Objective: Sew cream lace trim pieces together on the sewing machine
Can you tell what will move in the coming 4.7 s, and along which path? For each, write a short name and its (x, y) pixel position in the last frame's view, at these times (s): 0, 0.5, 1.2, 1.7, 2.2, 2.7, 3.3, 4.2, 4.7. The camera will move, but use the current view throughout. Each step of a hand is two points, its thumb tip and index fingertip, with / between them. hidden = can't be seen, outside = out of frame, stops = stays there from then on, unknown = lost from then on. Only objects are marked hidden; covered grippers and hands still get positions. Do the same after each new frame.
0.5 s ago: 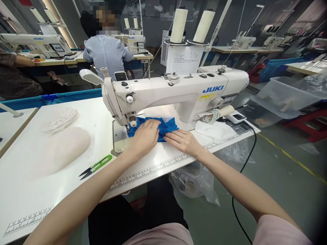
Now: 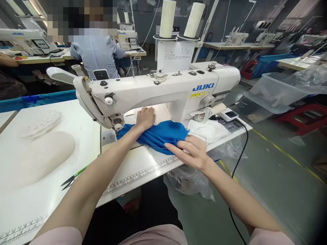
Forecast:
blue fabric piece: (159, 136) (155, 152) (150, 153) (192, 137) (213, 127) (214, 129) (211, 132) (213, 130) (213, 130)
loose pale pink mesh pile: (160, 114) (160, 114) (160, 114) (160, 114) (160, 114) (160, 114) (157, 120) stops
left hand: (154, 114)/(156, 111) (154, 114)/(155, 107) (136, 155)/(135, 142) (139, 167)/(146, 152) (154, 167)/(159, 155) (171, 133)/(171, 137) (160, 103)/(159, 104) unknown
right hand: (176, 147)/(167, 146) (174, 156)/(170, 143) (156, 162)/(153, 166) (228, 122)/(229, 121) (236, 113)/(235, 113) (232, 118)/(232, 114) (230, 127)/(225, 115) (169, 114)/(164, 107) (155, 123)/(150, 118)

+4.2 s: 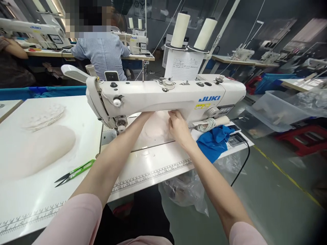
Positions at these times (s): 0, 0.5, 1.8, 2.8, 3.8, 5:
rounded pale pink mesh stack: (43, 148) (43, 148) (22, 154) (28, 118) (34, 117) (34, 117)
green thread snips: (76, 173) (76, 173) (76, 173) (58, 182) (157, 144) (159, 145)
stack of cream lace pieces: (44, 116) (44, 116) (47, 116) (1, 167) (24, 162) outside
right hand: (172, 120)/(167, 113) (157, 128)/(153, 122) (42, 123)/(46, 117) (37, 179)/(33, 172) (158, 152)/(152, 147) (126, 130)/(130, 132)

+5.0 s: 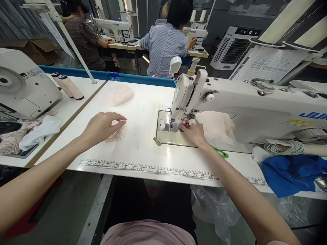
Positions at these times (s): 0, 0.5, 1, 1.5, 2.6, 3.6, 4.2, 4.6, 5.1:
single cream lace piece: hidden hidden hidden hidden (105, 119) (125, 116) (171, 159) (162, 157) (164, 146)
left hand: (126, 122)/(125, 122) (136, 130)/(138, 129) (166, 129)/(173, 129) (119, 135)/(118, 124) (99, 112)/(98, 119) (136, 102)/(138, 106) (173, 147)/(166, 153) (168, 142)/(160, 149) (168, 133)/(165, 132)
right hand: (180, 124)/(183, 127) (173, 131)/(173, 132) (178, 126)/(178, 129) (182, 124)/(184, 125) (119, 138)/(115, 135) (137, 125)/(144, 97) (184, 156)/(186, 154) (169, 145)/(169, 146) (172, 135)/(173, 136)

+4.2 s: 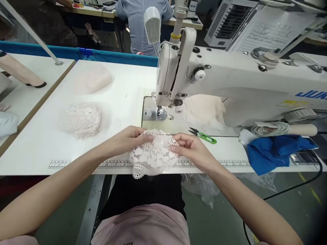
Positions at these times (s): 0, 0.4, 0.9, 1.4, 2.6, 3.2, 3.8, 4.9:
single cream lace piece: (154, 152) (144, 150) (148, 137) (151, 135) (156, 136) (158, 130) (161, 127) (161, 125)
left hand: (155, 139)/(149, 146) (151, 134)/(142, 142) (152, 123)/(149, 122) (151, 122)/(152, 123) (154, 125)/(155, 115) (157, 127)/(159, 119) (161, 127)/(160, 116) (160, 125)/(160, 116)
right hand: (167, 149)/(171, 145) (152, 137)/(153, 137) (156, 124)/(158, 125) (163, 125)/(157, 123) (161, 119)/(161, 123) (163, 122)/(161, 116) (163, 118)/(163, 114) (164, 118)/(162, 112)

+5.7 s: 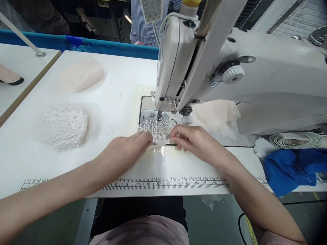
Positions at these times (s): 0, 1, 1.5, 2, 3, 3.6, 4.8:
single cream lace piece: (158, 131) (161, 126) (161, 132) (156, 129) (155, 122) (159, 123) (158, 119)
left hand: (146, 142)/(148, 145) (157, 130)/(149, 136) (158, 141)/(151, 148) (155, 145)/(162, 139) (155, 132)/(163, 126) (158, 125)/(161, 126) (154, 133)/(162, 125)
right hand: (174, 137)/(172, 142) (173, 126)/(167, 124) (169, 137)/(166, 139) (170, 140)/(164, 143) (169, 130)/(164, 132) (166, 123)/(162, 121) (164, 128)/(161, 128)

